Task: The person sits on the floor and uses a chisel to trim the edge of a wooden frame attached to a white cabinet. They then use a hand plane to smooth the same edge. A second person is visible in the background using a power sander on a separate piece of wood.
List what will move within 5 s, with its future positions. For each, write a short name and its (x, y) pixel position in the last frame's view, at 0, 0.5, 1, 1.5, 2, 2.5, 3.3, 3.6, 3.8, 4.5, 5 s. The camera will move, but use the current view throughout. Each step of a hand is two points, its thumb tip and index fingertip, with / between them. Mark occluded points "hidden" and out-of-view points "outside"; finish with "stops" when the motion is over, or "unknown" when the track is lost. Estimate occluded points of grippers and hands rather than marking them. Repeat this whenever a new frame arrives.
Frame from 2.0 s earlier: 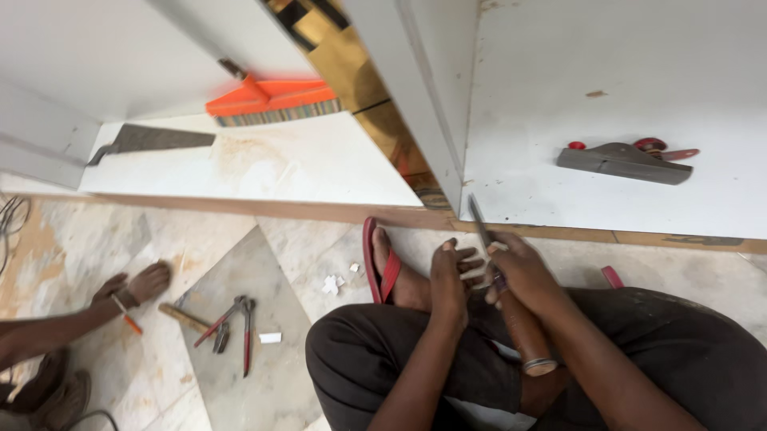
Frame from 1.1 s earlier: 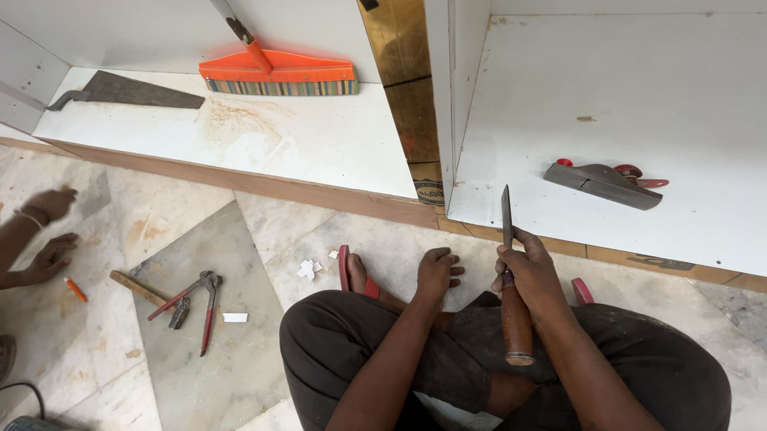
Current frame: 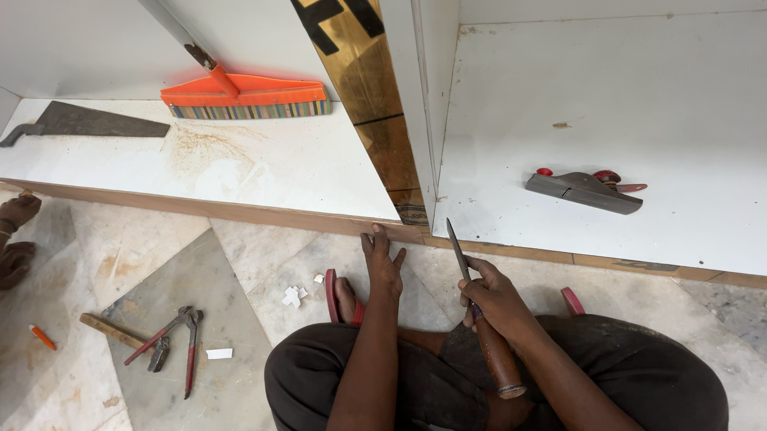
wooden-handled chisel: (477, 312) (477, 311) (477, 310) (476, 311) (472, 312) (473, 317) (459, 296) (451, 300) (447, 300) (479, 324) (477, 308)
long plywood board: (216, 210) hidden hidden hidden (200, 216) (195, 215) (195, 218) (153, 286) stops
right hand: (459, 282)/(466, 264) (459, 281)/(465, 264) (459, 281)/(465, 265) (460, 282)/(465, 266) (456, 284)/(459, 265) (455, 288)/(457, 268) (441, 261)/(447, 240) (435, 277)/(439, 253) (436, 274)/(439, 253) (464, 301)/(459, 279) (466, 308)/(472, 277)

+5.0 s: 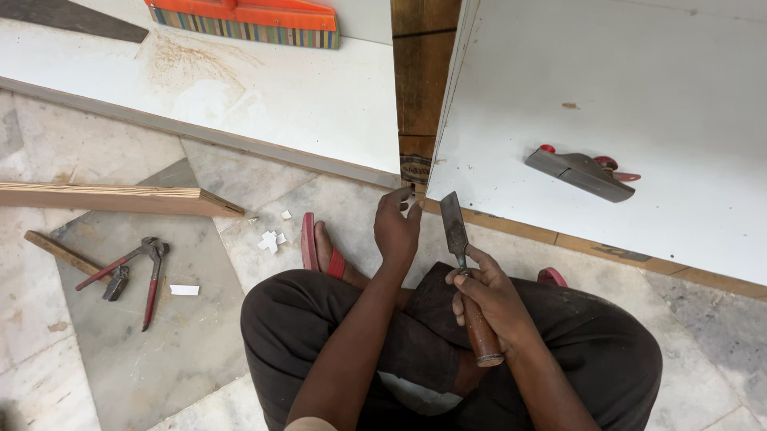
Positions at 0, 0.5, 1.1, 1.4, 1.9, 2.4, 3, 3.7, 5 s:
wooden-handled chisel: (466, 279) (467, 279) (438, 318) (438, 348) (469, 359) (445, 330) (426, 301) (425, 260) (398, 206)
left hand: (421, 203)/(408, 192) (409, 202)/(408, 199) (433, 247)/(444, 249) (416, 229)/(413, 211) (439, 204)/(440, 194) (414, 207)/(424, 214) (424, 260)/(417, 256) (424, 241)/(423, 235) (385, 207)/(417, 196)
right hand: (457, 277)/(463, 248) (457, 278)/(463, 249) (424, 327)/(453, 296) (425, 352)/(430, 336) (460, 359)/(461, 346) (434, 333)/(439, 324) (411, 336)/(430, 295) (423, 297)/(417, 289) (383, 196)/(394, 201)

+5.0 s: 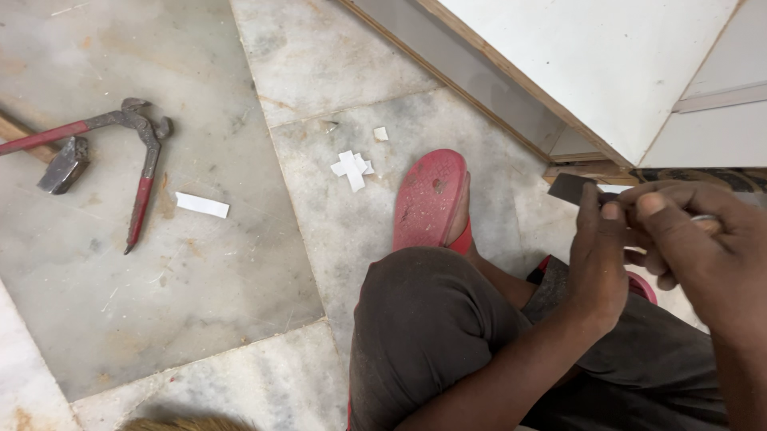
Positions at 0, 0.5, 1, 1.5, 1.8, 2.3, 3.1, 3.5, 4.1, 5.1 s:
wooden-handled chisel: (626, 204) (623, 190) (614, 186) (659, 241) (683, 313) (667, 321) (641, 312) (633, 305) (653, 270) (656, 272)
left hand: (609, 200)/(607, 183) (622, 197)/(602, 172) (612, 193)/(584, 173) (655, 238)/(633, 223) (685, 293)/(650, 292) (670, 301)/(635, 276) (636, 295)/(615, 273) (628, 286)/(608, 267) (646, 281)/(632, 253) (646, 288)/(633, 252)
right hand: (650, 194)/(636, 198) (660, 166)/(642, 182) (645, 153)/(631, 172) outside/(715, 243) (764, 397)/(738, 340) (670, 384)/(681, 331) (641, 375)/(654, 323) (630, 367)/(646, 317) (640, 321)/(656, 276) (640, 320)/(663, 279)

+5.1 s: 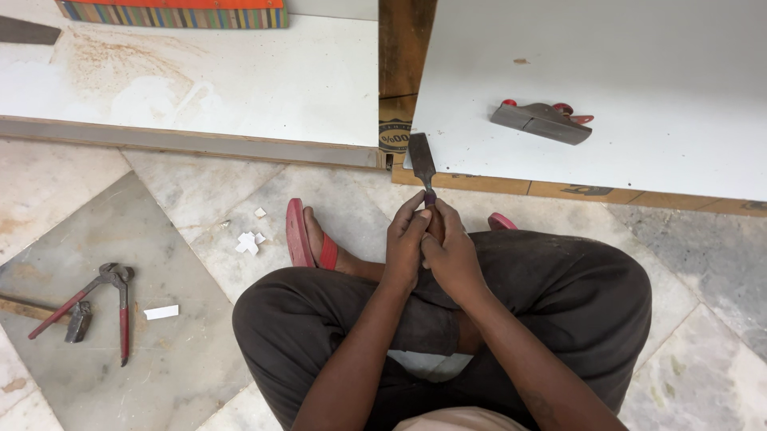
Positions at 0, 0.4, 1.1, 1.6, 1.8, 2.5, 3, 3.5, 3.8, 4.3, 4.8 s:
wooden-handled chisel: (430, 200) (430, 223) (430, 224) (431, 226) (432, 227) (430, 234) (426, 233) (425, 230) (427, 226) stops
left hand: (425, 213)/(426, 195) (439, 222)/(433, 205) (438, 223)/(430, 212) (441, 227)/(431, 214) (441, 229)/(437, 222) (440, 235)/(438, 232) (435, 230)/(435, 229) (433, 230)/(432, 231) (434, 227)/(433, 232) (435, 221)/(432, 214) (433, 217)/(433, 221)
right hand: (426, 236)/(441, 202) (459, 256)/(439, 234) (449, 248)/(432, 238) (450, 252)/(432, 239) (449, 254)/(431, 241) (447, 262)/(433, 245) (444, 255)/(429, 242) (440, 256)/(426, 241) (442, 254)/(424, 238) (442, 249)/(426, 236) (441, 243)/(419, 238)

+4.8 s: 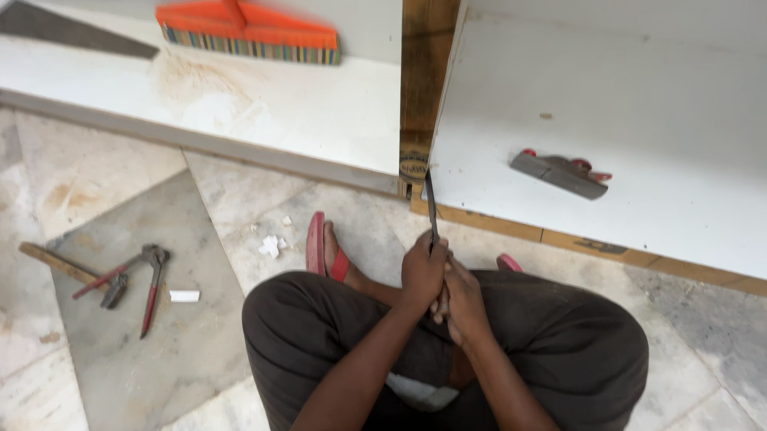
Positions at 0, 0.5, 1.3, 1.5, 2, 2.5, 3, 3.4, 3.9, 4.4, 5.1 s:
wooden-handled chisel: (435, 243) (434, 238) (437, 235) (436, 235) (431, 240) (431, 245) (430, 236) (432, 234) (475, 247) (495, 246) (500, 255)
left hand: (442, 241)/(442, 245) (441, 238)/(442, 241) (444, 234)/(440, 228) (443, 236)/(441, 233) (438, 239)/(434, 230) (437, 245)/(435, 238) (437, 238)/(436, 234) (438, 235)/(434, 229) (470, 241)/(468, 245) (444, 206)/(455, 180) (443, 228)/(430, 240)
right hand: (444, 265)/(427, 258) (442, 259)/(427, 255) (442, 261)/(432, 250) (443, 264)/(432, 252) (440, 266)/(433, 250) (440, 268)/(428, 257) (440, 260)/(427, 251) (442, 260)/(431, 247) (473, 266)/(460, 258) (492, 271)/(482, 259) (477, 283)/(483, 269)

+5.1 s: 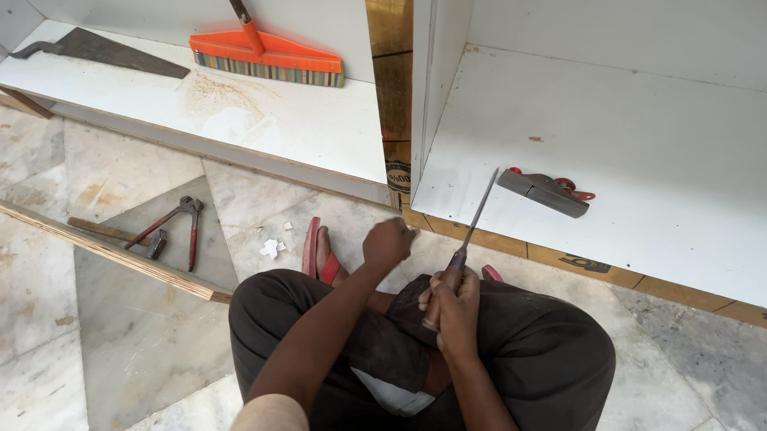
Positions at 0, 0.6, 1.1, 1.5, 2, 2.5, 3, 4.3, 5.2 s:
wooden-handled chisel: (460, 255) (430, 266) (425, 265) (420, 273) (409, 267) (408, 232) stops
left hand: (417, 230)/(405, 241) (411, 202)/(400, 221) (410, 195)/(399, 210) (421, 230)/(429, 247) (419, 239)/(426, 252) (406, 216)/(432, 239) (405, 213)/(425, 237) (400, 217)/(418, 242) (404, 215)/(420, 242)
right hand: (435, 279)/(445, 268) (411, 288)/(418, 278) (408, 287)/(415, 279) (407, 288)/(409, 287) (392, 316)/(400, 282) (429, 258)/(416, 252) (422, 245)/(407, 238) (417, 248)/(403, 245) (418, 244)/(401, 238)

